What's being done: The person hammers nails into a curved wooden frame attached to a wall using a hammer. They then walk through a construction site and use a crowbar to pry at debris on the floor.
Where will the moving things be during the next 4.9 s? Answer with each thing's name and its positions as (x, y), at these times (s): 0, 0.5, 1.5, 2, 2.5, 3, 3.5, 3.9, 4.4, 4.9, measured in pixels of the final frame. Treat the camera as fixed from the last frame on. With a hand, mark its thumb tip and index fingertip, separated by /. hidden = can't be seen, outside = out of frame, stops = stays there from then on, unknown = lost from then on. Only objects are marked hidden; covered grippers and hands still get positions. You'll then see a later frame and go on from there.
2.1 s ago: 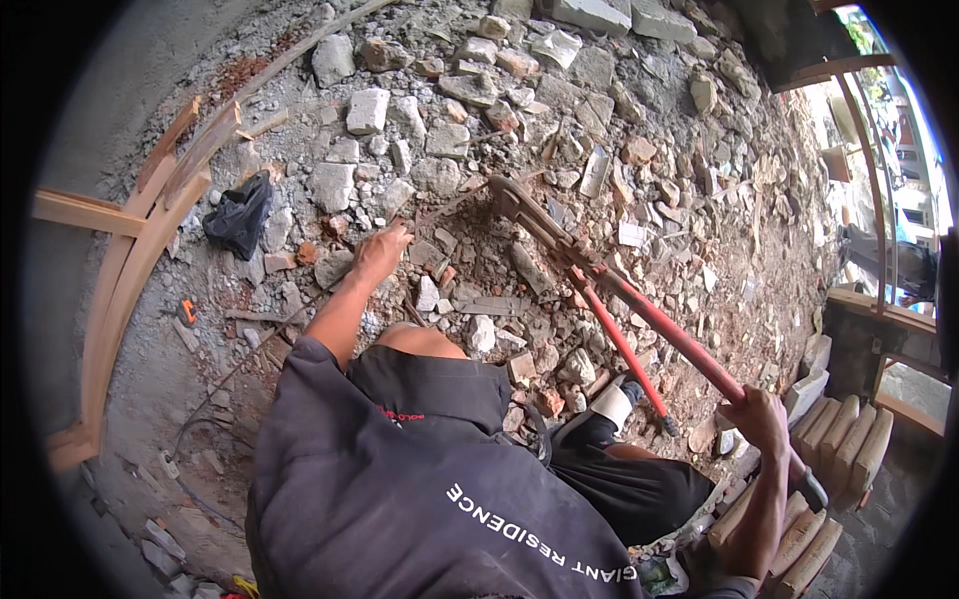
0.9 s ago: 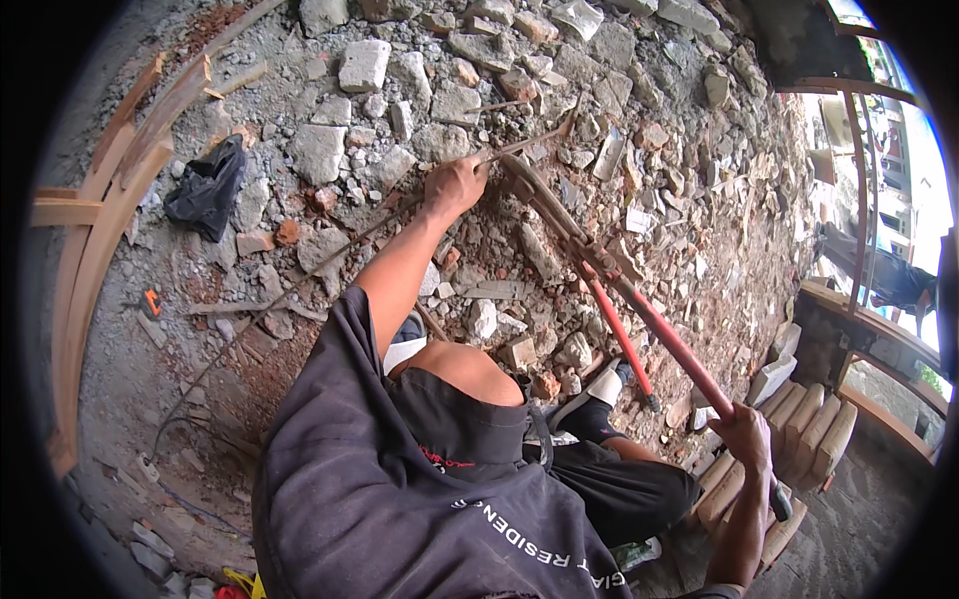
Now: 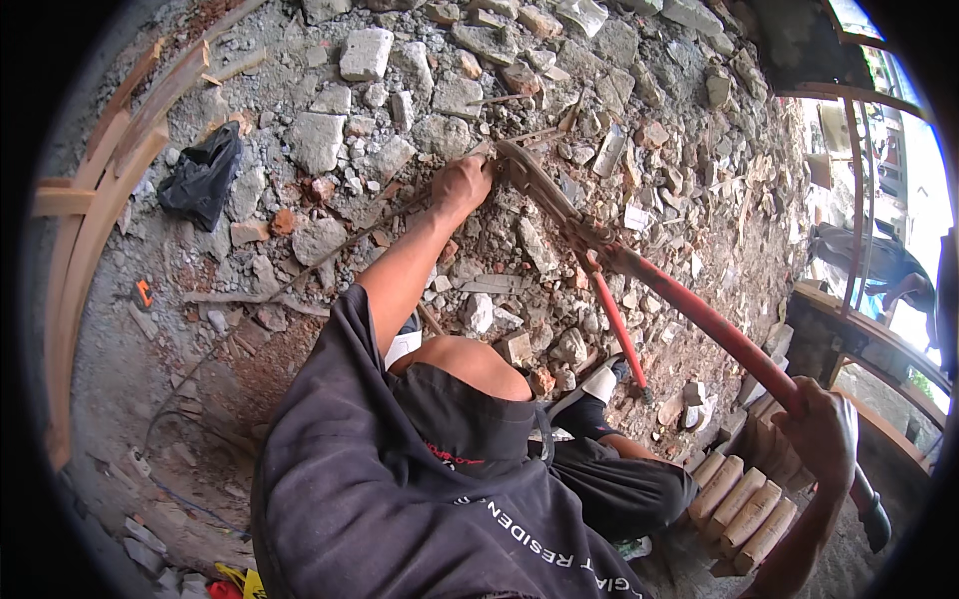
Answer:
red-handled bolt cutters: (617, 259) (619, 248) (681, 295) (651, 303) (589, 296) (531, 280) (578, 269) (608, 256) (626, 275) (622, 278)
long thin steel rebar rod: (360, 237) (349, 246) (354, 277) (354, 277) (354, 277) (354, 277) (354, 277) (310, 281) (308, 271) (352, 251)
left hand: (489, 168)/(476, 173) (478, 169)/(476, 176) (777, 467)/(779, 440) (720, 448)/(718, 443) (678, 419)/(675, 417) (637, 397)/(634, 394) (430, 185)/(414, 189) (392, 217)/(385, 217) (404, 201)/(401, 205) (478, 176)/(458, 192)
right hand: (784, 422)/(797, 402) (808, 394)/(824, 381) (826, 530)/(836, 501) (747, 509)/(751, 492) (700, 458)/(705, 454) (647, 416)/(653, 415) (687, 396)/(693, 395) (754, 395)/(760, 375) (758, 398)/(770, 375) (740, 412)/(754, 390)

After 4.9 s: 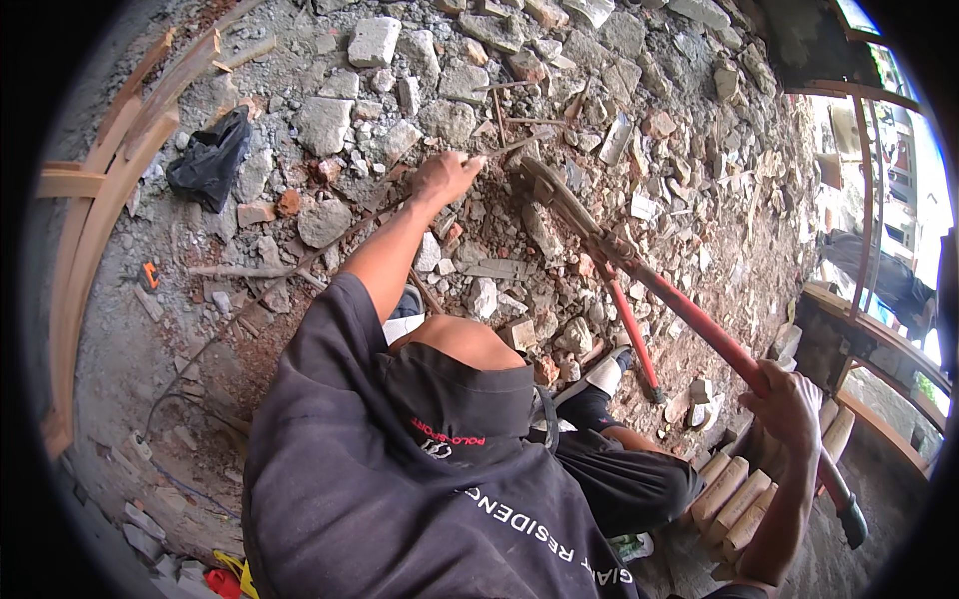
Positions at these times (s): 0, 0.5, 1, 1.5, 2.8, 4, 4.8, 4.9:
red-handled bolt cutters: (626, 261) (628, 261) (631, 265) (628, 272) (636, 299) (575, 287) (615, 251) (611, 255)
long thin steel rebar rod: (352, 234) (371, 241) (377, 240) (384, 250) (380, 326) (509, 246) (337, 276) (322, 278)
left hand: (480, 161)/(461, 177) (517, 175)/(500, 180) (522, 182)/(511, 190) (517, 193)/(503, 202) (679, 382)/(661, 388) (526, 237)/(498, 222) (412, 229)/(406, 233) (390, 234)/(385, 237)
right hand: (748, 401)/(763, 379) (748, 399)/(764, 377) (755, 401)/(765, 371) (755, 386)/(764, 373) (746, 480)/(750, 479) (674, 409)/(682, 409) (764, 379)/(772, 375) (737, 385)/(743, 384)

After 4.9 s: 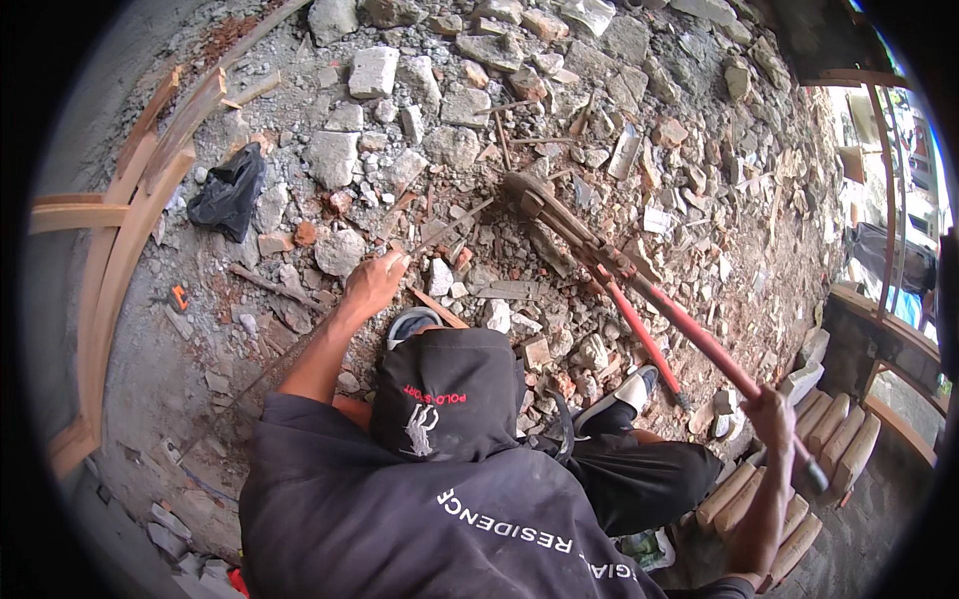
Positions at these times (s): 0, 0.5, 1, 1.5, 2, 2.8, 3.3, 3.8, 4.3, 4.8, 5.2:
red-handled bolt cutters: (623, 271) (615, 304) (608, 302) (611, 303) (612, 299) (617, 302) stops
long thin steel rebar rod: (337, 307) (380, 253) (404, 282) (413, 266) (417, 266) (426, 258) (438, 250) (470, 231) (470, 230) (477, 223) (470, 228)
left hand: (403, 261)/(399, 262) (419, 206)/(417, 212) (470, 221)/(463, 230) (485, 210)/(472, 216) (491, 207)/(481, 216) (497, 205)/(481, 213) (495, 200)/(481, 207) (485, 197)/(467, 206) stops
right hand: (750, 403)/(757, 401) (704, 407)/(719, 402) (675, 410)/(689, 404) (676, 406)/(688, 397) (678, 401)/(690, 392) (678, 399)/(691, 389) (674, 400)/(687, 390) (667, 401)/(677, 390) (665, 397)/(671, 384) (672, 390)/(675, 380) (668, 389)/(677, 375)

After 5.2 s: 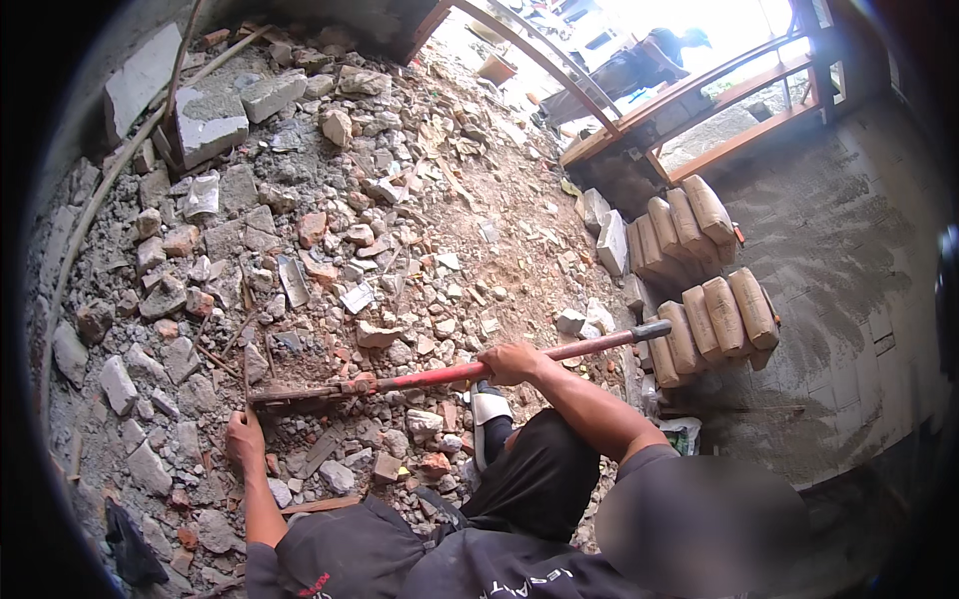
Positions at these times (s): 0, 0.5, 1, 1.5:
long thin steel rebar rod: (246, 445) (248, 440) (251, 472) (257, 473)

